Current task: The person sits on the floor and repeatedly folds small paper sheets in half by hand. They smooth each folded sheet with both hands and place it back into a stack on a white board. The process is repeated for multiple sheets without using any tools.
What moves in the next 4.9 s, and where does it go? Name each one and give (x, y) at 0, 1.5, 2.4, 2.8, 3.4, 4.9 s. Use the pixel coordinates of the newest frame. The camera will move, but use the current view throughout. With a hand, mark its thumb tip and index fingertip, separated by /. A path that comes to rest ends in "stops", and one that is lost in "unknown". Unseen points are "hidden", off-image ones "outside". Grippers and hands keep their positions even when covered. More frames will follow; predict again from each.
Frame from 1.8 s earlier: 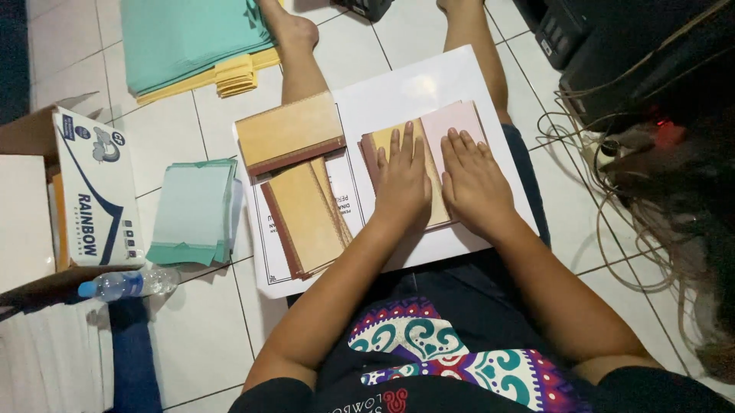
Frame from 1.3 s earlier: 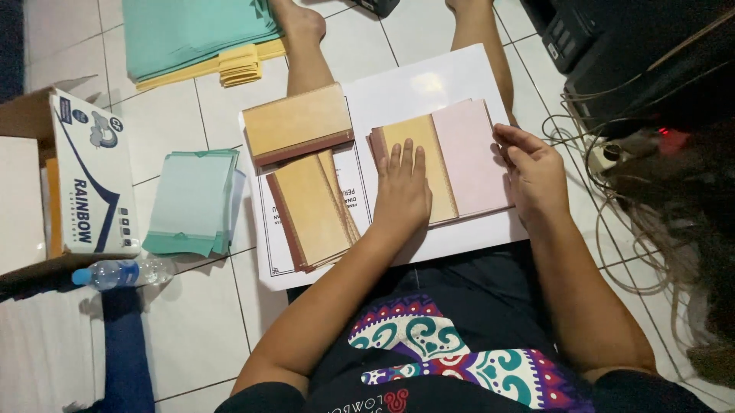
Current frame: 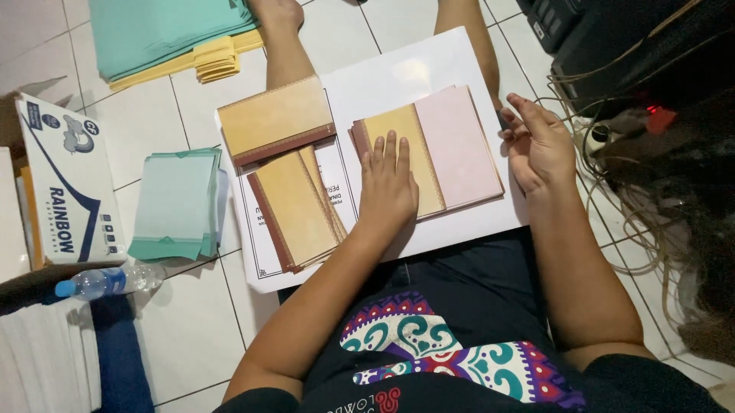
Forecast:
left hand: (407, 175)/(405, 141) (412, 179)/(404, 141) (412, 166)/(412, 131) (417, 164)/(410, 126) (409, 156)/(404, 118) (440, 194)/(410, 153)
right hand: (525, 104)/(519, 103) (520, 90)/(532, 30) (438, 168)/(431, 136) (434, 177)/(415, 145) (423, 162)/(415, 127) (440, 161)/(430, 123)

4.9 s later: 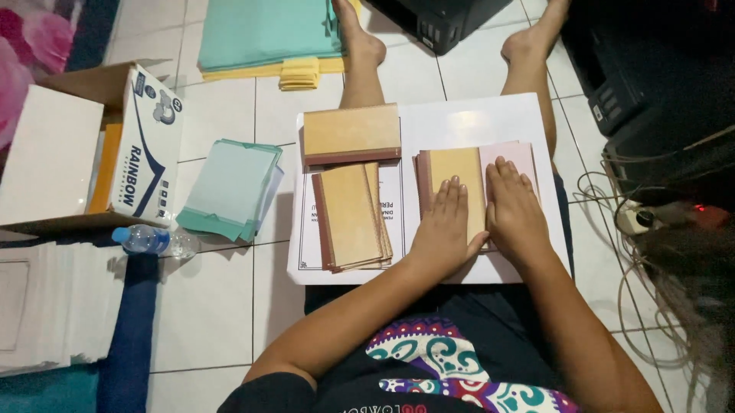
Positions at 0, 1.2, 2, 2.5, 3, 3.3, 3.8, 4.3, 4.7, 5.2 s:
yellow and pink paper sheet with brown border: (452, 198) (454, 203) (349, 216) stops
yellow and pink paper sheet with brown border: (503, 155) (503, 155) (503, 155) (503, 155) (483, 200) (481, 199) (482, 195) (483, 194) (464, 193) (454, 200)
left hand: (487, 233)/(465, 189) (473, 249)/(477, 208) (437, 235)/(435, 199) (488, 224)/(487, 185) (490, 227)/(482, 183) (484, 225)/(480, 184) (483, 221)/(480, 182) (479, 217)/(481, 184) (454, 186)/(439, 150) (466, 202)/(471, 173)
right hand: (492, 202)/(490, 167) (494, 193)/(485, 165) (489, 193)/(489, 166) (502, 193)/(507, 169) (525, 219)/(547, 195) (536, 219)/(537, 192) (537, 215)/(541, 195) (529, 203)/(497, 196) (480, 221)/(482, 203) (486, 225)/(479, 209)

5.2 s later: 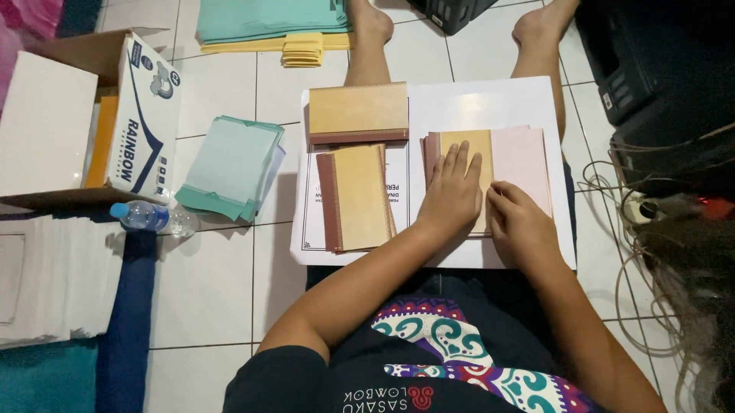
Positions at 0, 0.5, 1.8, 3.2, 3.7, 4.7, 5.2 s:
yellow and pink paper sheet with brown border: (463, 184) (468, 180) (487, 180) (457, 185) (456, 184) (457, 183) (450, 184)
left hand: (473, 186)/(480, 156) (437, 162)/(434, 132) (460, 174)/(469, 168) (466, 185)/(471, 152) (466, 187)/(471, 154) (468, 184)/(469, 151) (481, 204)/(491, 174)
right hand: (493, 210)/(487, 193) (447, 232)/(483, 179) (528, 198)/(521, 195) (494, 198)/(481, 164) (486, 192)/(476, 156) (475, 171)/(479, 140) (493, 185)/(497, 156)

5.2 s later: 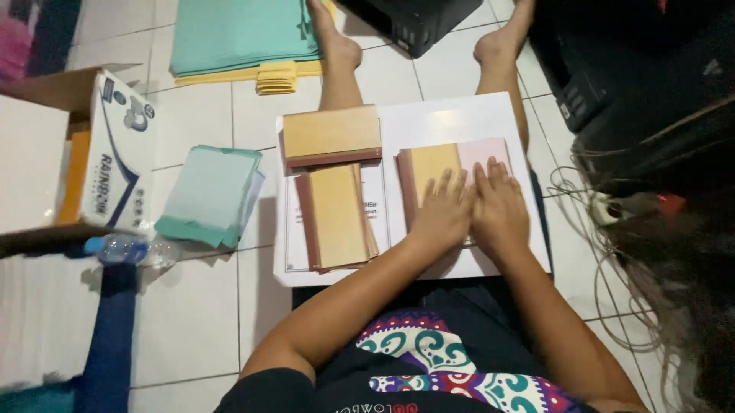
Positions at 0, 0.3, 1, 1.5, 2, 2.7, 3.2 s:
yellow and pink paper sheet with brown border: (435, 195) (443, 198) (374, 187) (341, 211) (341, 217) (329, 223) (332, 231)
stack of folded yellow sheets: (335, 218) (335, 218) (335, 218) (335, 218) (335, 218) (331, 225) (330, 232)
left hand: (466, 213)/(474, 184) (480, 260)/(483, 200) (380, 245)/(393, 215) (349, 257)/(366, 225) (361, 236)/(353, 214) (317, 228)/(297, 225) (307, 242)/(303, 241)
right hand: (475, 194)/(477, 166) (494, 193)/(492, 163) (488, 191)/(490, 165) (490, 189)/(493, 164) (479, 192)/(489, 169) (362, 214)/(360, 200) (358, 230)/(349, 208)

